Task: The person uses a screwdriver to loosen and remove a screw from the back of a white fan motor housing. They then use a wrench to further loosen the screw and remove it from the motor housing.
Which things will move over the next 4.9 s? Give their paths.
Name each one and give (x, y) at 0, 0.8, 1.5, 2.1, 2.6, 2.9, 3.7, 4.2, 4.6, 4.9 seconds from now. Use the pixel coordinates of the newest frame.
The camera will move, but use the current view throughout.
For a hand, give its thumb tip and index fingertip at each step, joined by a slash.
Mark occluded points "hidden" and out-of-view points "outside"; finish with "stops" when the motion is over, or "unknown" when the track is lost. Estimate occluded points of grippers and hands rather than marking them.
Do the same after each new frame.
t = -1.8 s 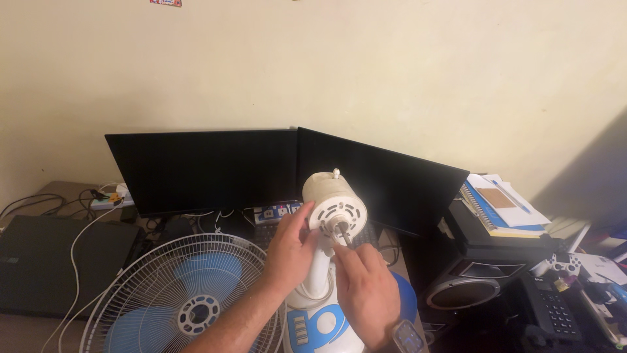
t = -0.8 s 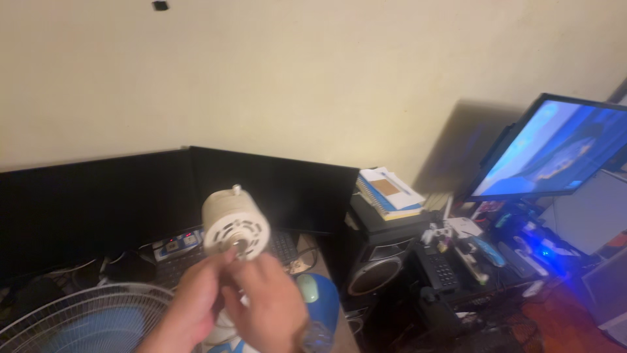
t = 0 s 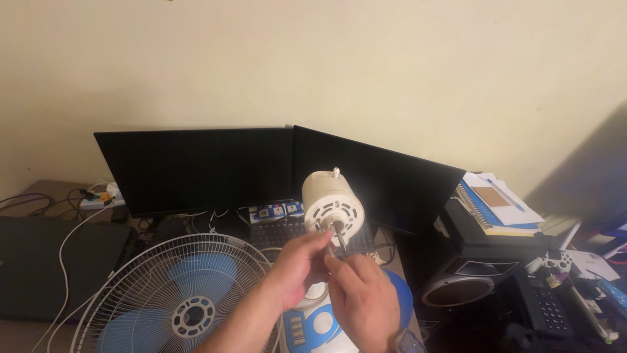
clear-handled screwdriver: (333, 252) (337, 263) (337, 264) (335, 261) (334, 263) (330, 252) (341, 260) (414, 290) (421, 235) (392, 223)
left hand: (324, 235)/(335, 241) (325, 235)/(336, 243) (326, 238)/(335, 246) (327, 236)/(332, 250) (323, 236)/(332, 243) (327, 234)/(331, 246) (317, 235)/(331, 244) (327, 238)/(309, 227) (333, 243)/(343, 248) (330, 232)/(348, 238)
right hand: (329, 275)/(327, 258) (326, 274)/(338, 250) (326, 274)/(333, 256) (327, 272)/(334, 256) (325, 280)/(334, 248) (333, 279)/(326, 250) (352, 291)/(345, 274) (428, 294)/(423, 292) (437, 247)/(438, 234) (398, 232)/(401, 220)

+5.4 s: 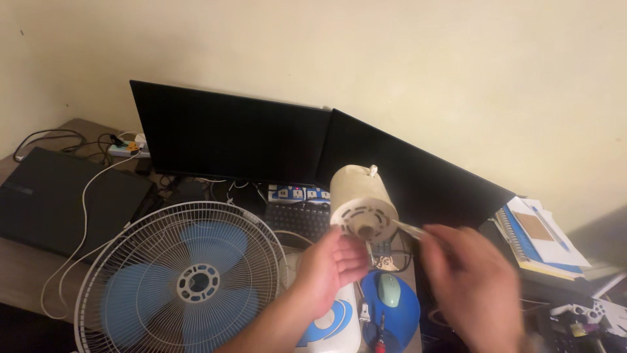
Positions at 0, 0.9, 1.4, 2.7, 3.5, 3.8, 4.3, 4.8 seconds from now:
white fan motor housing: (360, 193) (362, 214) (358, 220) (351, 214) stops
left hand: (334, 230)/(360, 243) (328, 254)/(374, 260) (328, 262)/(371, 268) (312, 268)/(338, 279) (319, 275)/(326, 269) (330, 270)/(338, 276) (310, 270)/(333, 283) (307, 266)/(337, 282)
right hand: (429, 242)/(435, 231) (383, 203)/(388, 192) (370, 192)/(364, 196) outside outside outside outside (411, 249)/(408, 242)

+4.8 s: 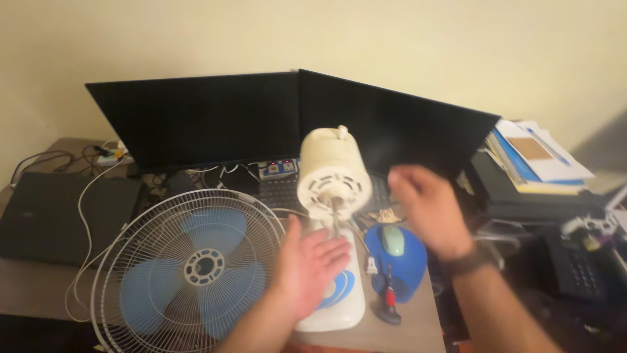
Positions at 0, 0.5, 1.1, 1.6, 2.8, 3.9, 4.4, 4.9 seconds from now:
white fan motor housing: (332, 164) (342, 163) (361, 237) (364, 244) (359, 194) (361, 187) (350, 186) (351, 190)
round white slotted motor cover: (334, 193) (334, 193) (356, 293) (342, 317) (355, 249) (372, 222) (358, 221) (359, 230)
left hand: (290, 219)/(330, 232) (311, 200)/(360, 211) (315, 261)/(348, 251) (338, 270)/(364, 260) (337, 237)/(353, 231) (350, 276)/(367, 275) (340, 326)/(340, 327) (304, 326)/(305, 340)
right hand: (394, 180)/(394, 176) (347, 132)/(343, 145) (368, 200)/(370, 186) (381, 207)/(382, 193) (374, 211)/(361, 195) (386, 223)/(383, 204) (370, 220)/(382, 197) (428, 234)/(440, 210)

